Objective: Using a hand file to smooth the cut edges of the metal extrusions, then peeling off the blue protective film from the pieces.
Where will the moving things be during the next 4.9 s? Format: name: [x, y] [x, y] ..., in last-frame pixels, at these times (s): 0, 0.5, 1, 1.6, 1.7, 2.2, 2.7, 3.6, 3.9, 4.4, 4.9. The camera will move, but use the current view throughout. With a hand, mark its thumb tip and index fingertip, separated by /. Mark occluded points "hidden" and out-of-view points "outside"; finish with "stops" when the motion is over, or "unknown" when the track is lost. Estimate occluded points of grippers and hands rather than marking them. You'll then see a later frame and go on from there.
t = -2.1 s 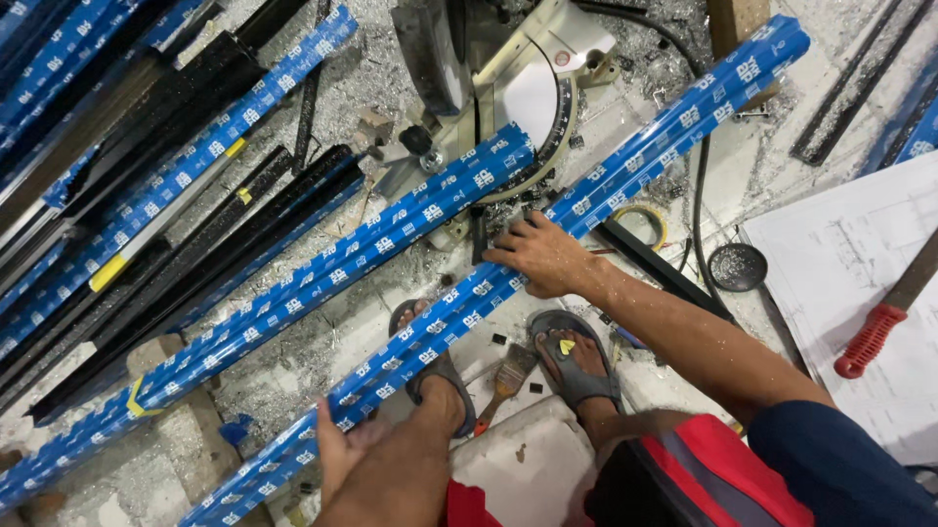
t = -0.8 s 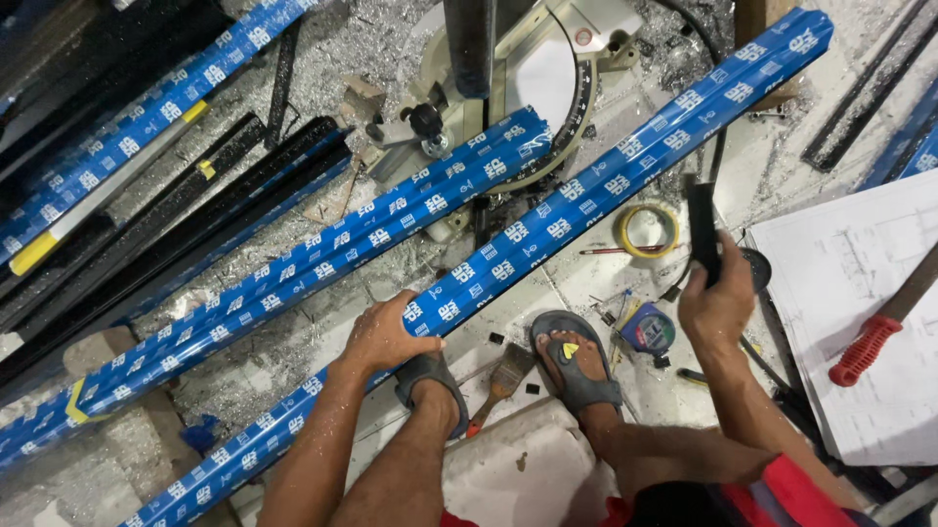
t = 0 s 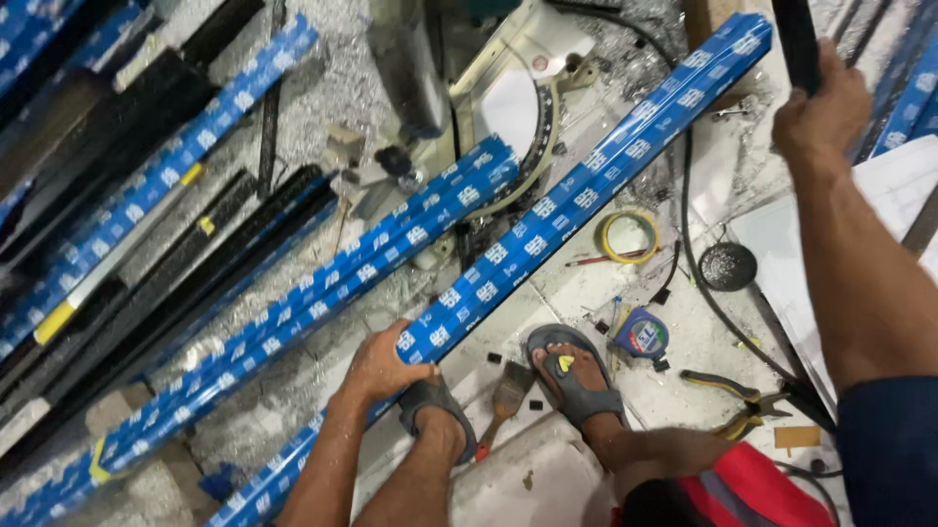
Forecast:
long black extrusion with blue film: [447, 319] [455, 307] [449, 309] [446, 327] [443, 324] [444, 328] [441, 330] [439, 325] [442, 342] [434, 343] [432, 357]
short black extrusion offcut: [802, 59] [799, 75] [801, 58] [625, 186] [602, 201] [697, 108] [713, 89] [797, 150] [766, 190] stops
strip of blue protective film: hidden hidden hidden hidden hidden hidden hidden hidden hidden [640, 141] [482, 396]
left hand: [436, 366]/[408, 317] [437, 363]/[407, 312] [436, 365]/[407, 316] [446, 370]/[409, 325] [447, 368]/[410, 318] [450, 367]/[422, 322] [448, 365]/[421, 322] [435, 375]/[415, 316] [431, 385]/[415, 327] [431, 381]/[415, 324] [463, 373]/[416, 301]
right hand: [803, 91]/[824, 39] [803, 85]/[825, 32] [794, 93]/[801, 40] [628, 209]/[628, 151] [607, 224]/[596, 169] [702, 125]/[701, 78] [711, 107]/[719, 55] [787, 147]/[810, 121] [757, 69]/[811, 19] [723, 104]/[741, 59] [515, 396]/[480, 366]

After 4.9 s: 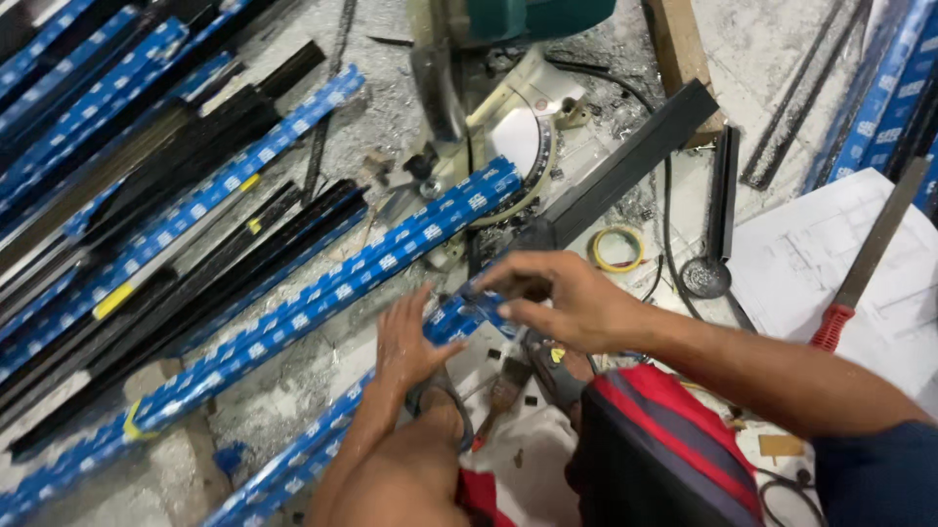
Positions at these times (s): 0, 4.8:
long black extrusion with blue film: [440, 329] outside
strip of blue protective film: [476, 305] outside
left hand: [466, 346]/[430, 280] [380, 525]/[359, 516]

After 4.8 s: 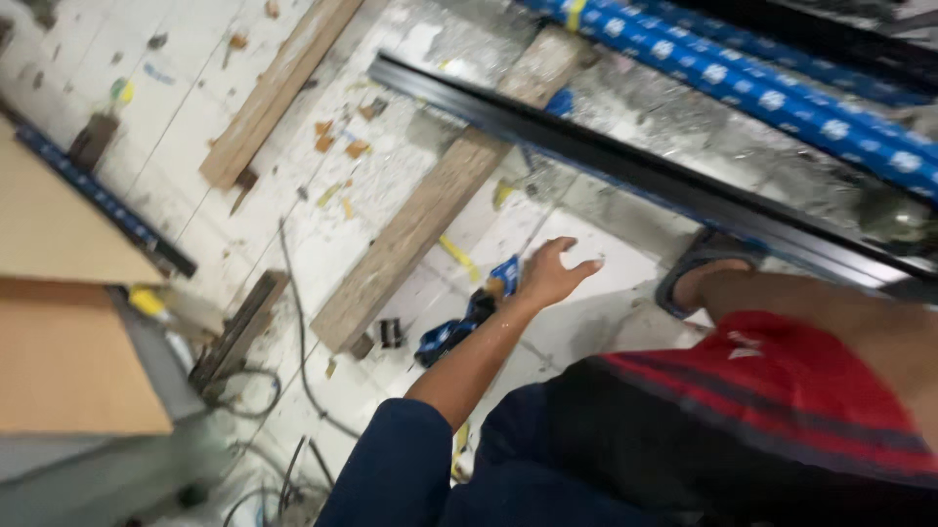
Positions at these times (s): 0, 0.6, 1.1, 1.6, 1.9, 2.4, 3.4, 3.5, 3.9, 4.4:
long black extrusion with blue film: [718, 208] [757, 185] [658, 150] [585, 179] [559, 163] [562, 122] [893, 194] [893, 194] hidden hidden
blue-wrapped extrusion with yellow tape band: [674, 54] [674, 54] [674, 54] [674, 54] [674, 54] [674, 54] [674, 54] [674, 54] [667, 63] [748, 139]
left hand: [598, 264]/[575, 242] [702, 176]/[665, 210] [622, 171]/[612, 186] [528, 156]/[484, 174] [545, 167]/[497, 201] [559, 205]/[563, 167] [644, 147]/[629, 100] [684, 146]/[677, 89] [705, 118]/[735, 66] [774, 191]/[809, 150]

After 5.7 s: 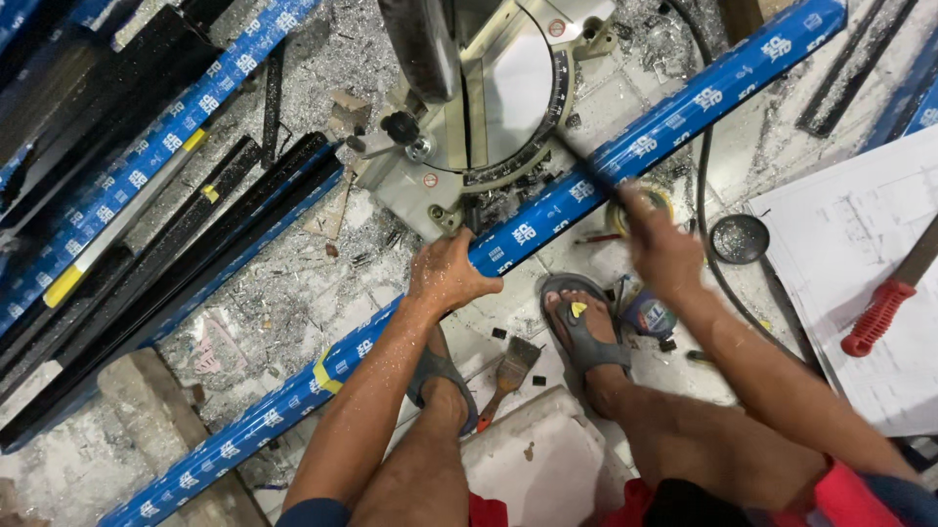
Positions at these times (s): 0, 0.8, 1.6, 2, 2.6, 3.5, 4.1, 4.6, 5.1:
blue-wrapped extrusion with yellow tape band: [447, 284] [448, 277] [438, 305] [454, 281] [457, 269] [444, 278] stops
short black extrusion offcut: [608, 187] [866, 32] [717, 161] [552, 217] [596, 192] [880, 3] [636, 147] [709, 100] [617, 202]
left hand: [509, 283]/[470, 245] [503, 281]/[470, 228] [441, 345]/[422, 291] [434, 320]/[422, 269] [444, 305]/[430, 255] [443, 308]/[428, 258] [445, 304]/[429, 254] [444, 302]/[423, 250] [408, 345]/[375, 280]
right hand: [633, 218]/[622, 182] [863, 81]/[886, 25] [704, 208]/[721, 201] [582, 261]/[574, 214] [611, 224]/[597, 185] [858, 53]/outside [642, 197]/[643, 147] [707, 151]/[729, 104] [616, 242]/[635, 221]

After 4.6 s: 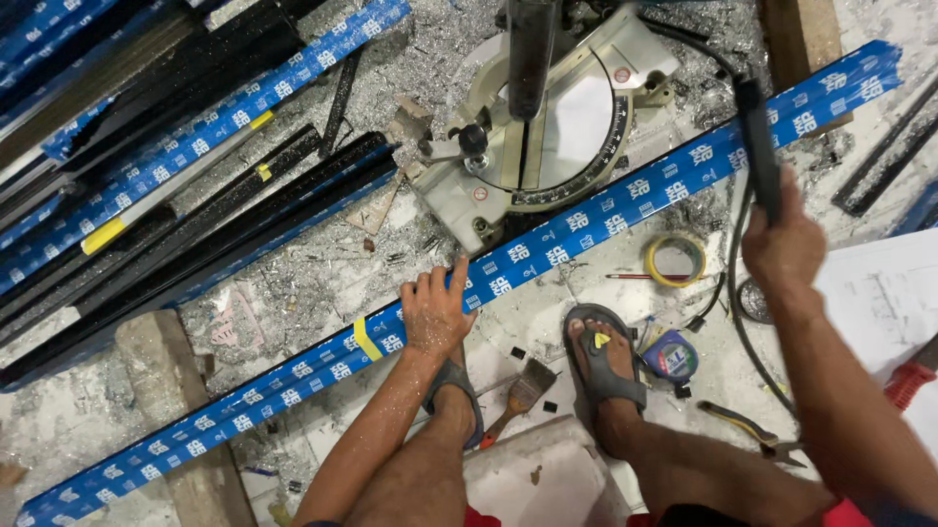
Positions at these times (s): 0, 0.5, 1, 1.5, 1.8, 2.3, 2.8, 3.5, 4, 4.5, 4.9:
blue-wrapped extrusion with yellow tape band: [469, 285] [474, 284] [538, 257] [584, 231] [584, 230] [575, 234] [576, 234] [566, 238] stops
short black extrusion offcut: [762, 161] [662, 241] [552, 270] [690, 176] [522, 286] [705, 213] [606, 258] [606, 258] [606, 258] [606, 258] [592, 262]
left hand: [470, 312]/[462, 258] [431, 347]/[411, 279] [427, 352]/[397, 301] [475, 324]/[442, 274] stops
right hand: [748, 209]/[775, 169] [648, 280]/[669, 263] [572, 309]/[559, 258] [696, 222]/[707, 151] [564, 330]/[529, 278] [695, 259]/[732, 223] [521, 298]/[517, 276] [462, 358]/[463, 353] [492, 272]/[489, 275] [485, 248]/[487, 248] [565, 199]/[584, 177]

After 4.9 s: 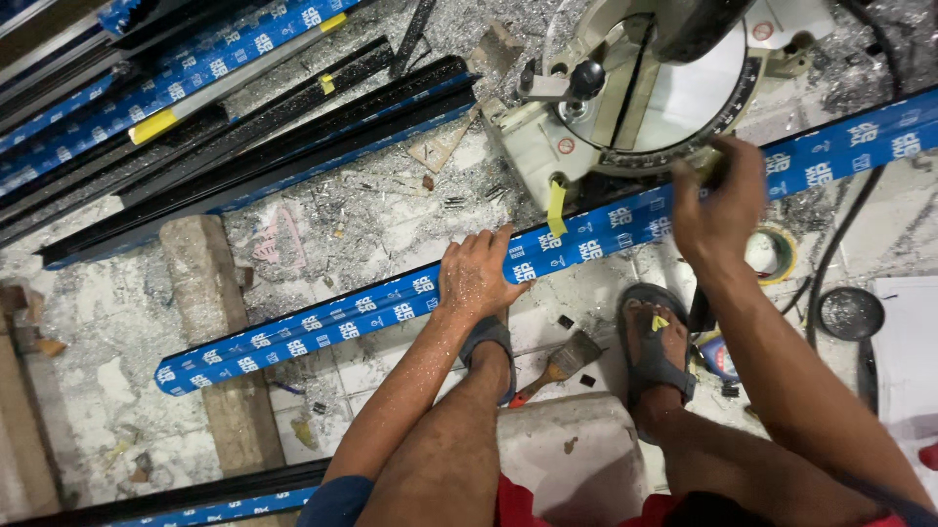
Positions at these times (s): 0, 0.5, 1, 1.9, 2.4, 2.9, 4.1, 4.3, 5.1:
blue-wrapped extrusion with yellow tape band: [660, 208] [665, 209] [720, 192] [736, 190] [721, 191] [755, 175] [772, 165] [781, 166] [788, 162]
short black extrusion offcut: [706, 242] [735, 235] [630, 235] [604, 264] [658, 266] [855, 162] [865, 256] stops
left hand: [531, 281]/[509, 226] [469, 317]/[453, 244] [516, 302]/[496, 246] [513, 305]/[493, 246] [523, 313]/[510, 302] [527, 294]/[521, 282] [564, 304]/[535, 279] [567, 304]/[539, 280] [559, 305]/[533, 262]
right hand: [677, 164]/[710, 143] [722, 253]/[744, 249] [639, 294]/[631, 230] [621, 289]/[591, 252] [664, 305]/[659, 261] [836, 203]/[883, 138] [668, 235]/[720, 188] [675, 242]/[700, 202] [738, 273]/[751, 251]

